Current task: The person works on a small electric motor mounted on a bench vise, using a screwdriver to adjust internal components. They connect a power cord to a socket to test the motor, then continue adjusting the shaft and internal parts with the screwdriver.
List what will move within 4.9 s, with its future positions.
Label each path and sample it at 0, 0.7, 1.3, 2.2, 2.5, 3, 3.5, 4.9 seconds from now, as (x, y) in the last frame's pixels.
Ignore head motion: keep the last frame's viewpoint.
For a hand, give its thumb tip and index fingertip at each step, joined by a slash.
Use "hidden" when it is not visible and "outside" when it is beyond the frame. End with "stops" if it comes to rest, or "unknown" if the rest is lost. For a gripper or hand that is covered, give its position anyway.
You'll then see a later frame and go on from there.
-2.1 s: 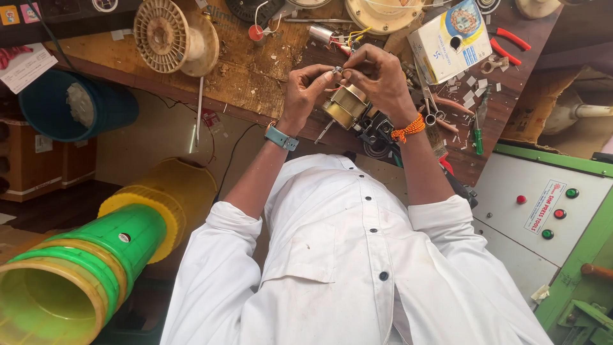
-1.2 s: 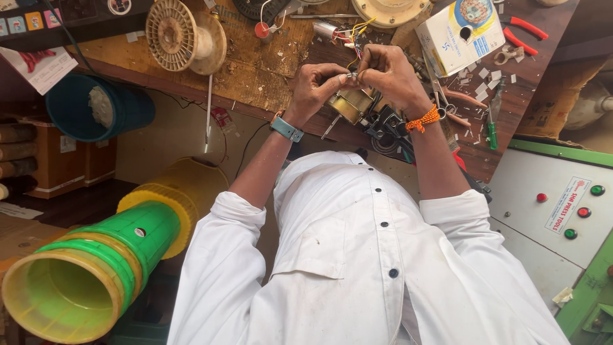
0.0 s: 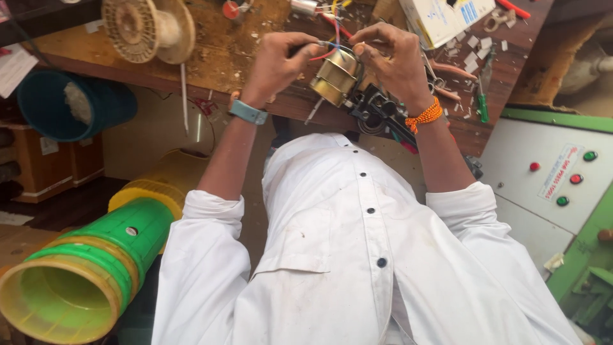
fan motor on black stand with red buttons: (352, 90) (354, 93) (361, 84) outside (383, 21) (276, 20) outside hidden
left hand: (315, 47)/(318, 41) (304, 137)/(306, 137) (319, 156)/(320, 154) (361, 117)/(327, 53) (334, 102)/(315, 36) (282, 69)/(276, 53) (273, 77)/(255, 46) (236, 196)/(237, 199)
right hand: (356, 49)/(360, 42) (380, 133)/(385, 88) (378, 109)/(372, 96) (351, 93)/(383, 27) (324, 96)/(336, 52) (283, 80)/(283, 60) (294, 61)/(298, 30) unknown

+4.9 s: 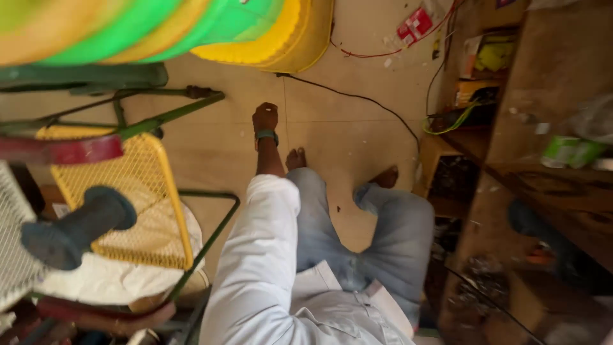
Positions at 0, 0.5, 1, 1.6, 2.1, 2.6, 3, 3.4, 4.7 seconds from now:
black power cord with plug: (359, 97) (365, 97) (364, 161) (499, 297) hidden hidden outside outside hidden
left hand: (280, 104)/(276, 105) (292, 57)/(264, 66) (313, 104)/(313, 95) outside unknown

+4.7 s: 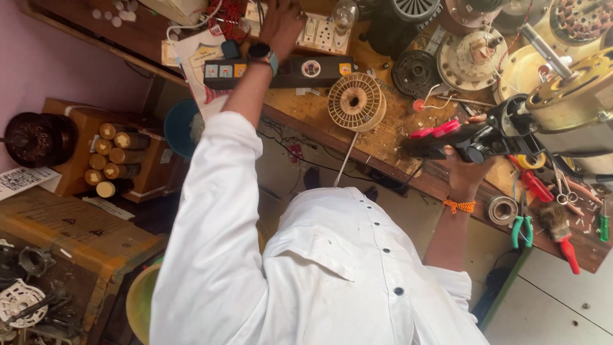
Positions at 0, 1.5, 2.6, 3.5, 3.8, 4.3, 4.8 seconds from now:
fan motor on black stand with red buttons: (522, 127) (555, 139) (569, 129) (554, 131) (553, 133) (540, 131) (515, 128)
left hand: (295, 16)/(307, 5) (435, 180)/(418, 135) (447, 168)/(431, 133) (447, 165)/(428, 132) (443, 167)/(432, 133) (436, 174)/(423, 127) (434, 158)/(418, 123)
right hand: (444, 145)/(480, 120) (477, 165)/(522, 132) (471, 158)/(509, 126) (457, 154)/(487, 129) (455, 156)/(486, 128) (451, 155)/(494, 121) (444, 149)/(475, 114)

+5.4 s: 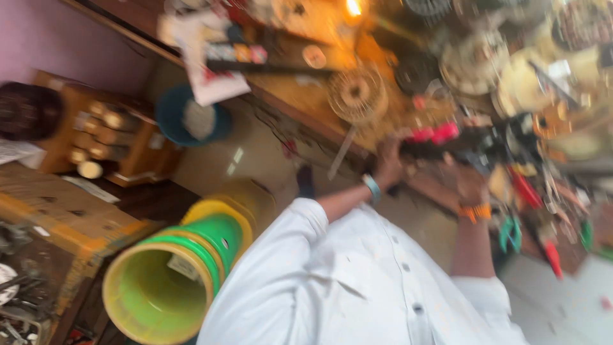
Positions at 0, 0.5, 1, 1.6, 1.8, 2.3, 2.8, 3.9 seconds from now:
fan motor on black stand with red buttons: (508, 142) (519, 141) (495, 147) (494, 155) (490, 156) (497, 155) (491, 159) (490, 159)
black power cord with plug: (283, 125) (283, 125) (257, 111) stops
left hand: (422, 161)/(409, 128) (404, 153)/(403, 126) outside (294, 9)/outside (294, 10)/(305, 2) (296, 5)/outside (296, 19)/(307, 1) (300, 26)/(316, 9)
right hand: (442, 157)/(475, 123) (443, 154)/(488, 120) (429, 156)/(468, 129) (429, 158)/(467, 138) (425, 159)/(462, 138) (430, 159)/(471, 140) stops

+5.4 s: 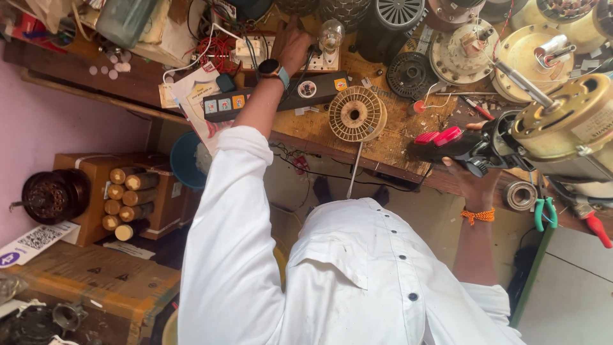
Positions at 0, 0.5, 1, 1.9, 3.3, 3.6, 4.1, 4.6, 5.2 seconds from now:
fan motor on black stand with red buttons: (508, 142) (540, 144) (575, 138) (564, 138) (563, 133) (559, 136) (553, 133) (555, 134) (529, 136)
black power cord with plug: (297, 163) (276, 155) stops
left hand: (297, 44)/(318, 37) (370, 173)/(374, 163) (464, 169)/(437, 133) (452, 162)/(430, 136) (455, 167)/(437, 134) (453, 169)/(438, 138) (457, 169)/(432, 135) (452, 168)/(441, 135) (440, 165)/(420, 128)
right hand: (441, 157)/(474, 130) (452, 165)/(494, 135) (483, 158)/(522, 133) (467, 160)/(499, 130) (460, 164)/(508, 119) (460, 163)/(505, 120) (461, 163)/(507, 120) (457, 162)/(504, 120) (451, 160)/(485, 123)

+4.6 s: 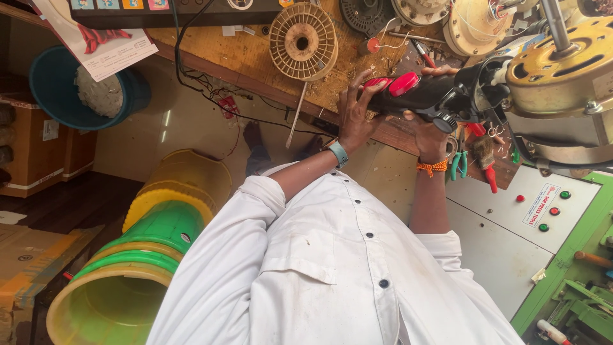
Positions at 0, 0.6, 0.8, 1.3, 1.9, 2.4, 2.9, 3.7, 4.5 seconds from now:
fan motor on black stand with red buttons: (488, 91) (466, 91) (461, 90) (462, 93) (478, 99) (500, 112) (519, 130) (535, 131) (534, 124)
left hand: (389, 120)/(384, 82) (378, 116)/(365, 72) (373, 114)/(361, 71) (372, 115)/(360, 72) (376, 118)/(360, 74) (389, 117)/(371, 72) (399, 128)/(383, 74) (406, 132)/(401, 86) (400, 123)/(400, 85)
right hand: (401, 113)/(450, 70) (395, 111)/(432, 73) (392, 108)/(424, 75) (393, 111)/(421, 84) (397, 116)/(431, 85) (414, 130)/(464, 91) (464, 149)/(532, 100) (481, 153)/(552, 103) (470, 146)/(544, 100)

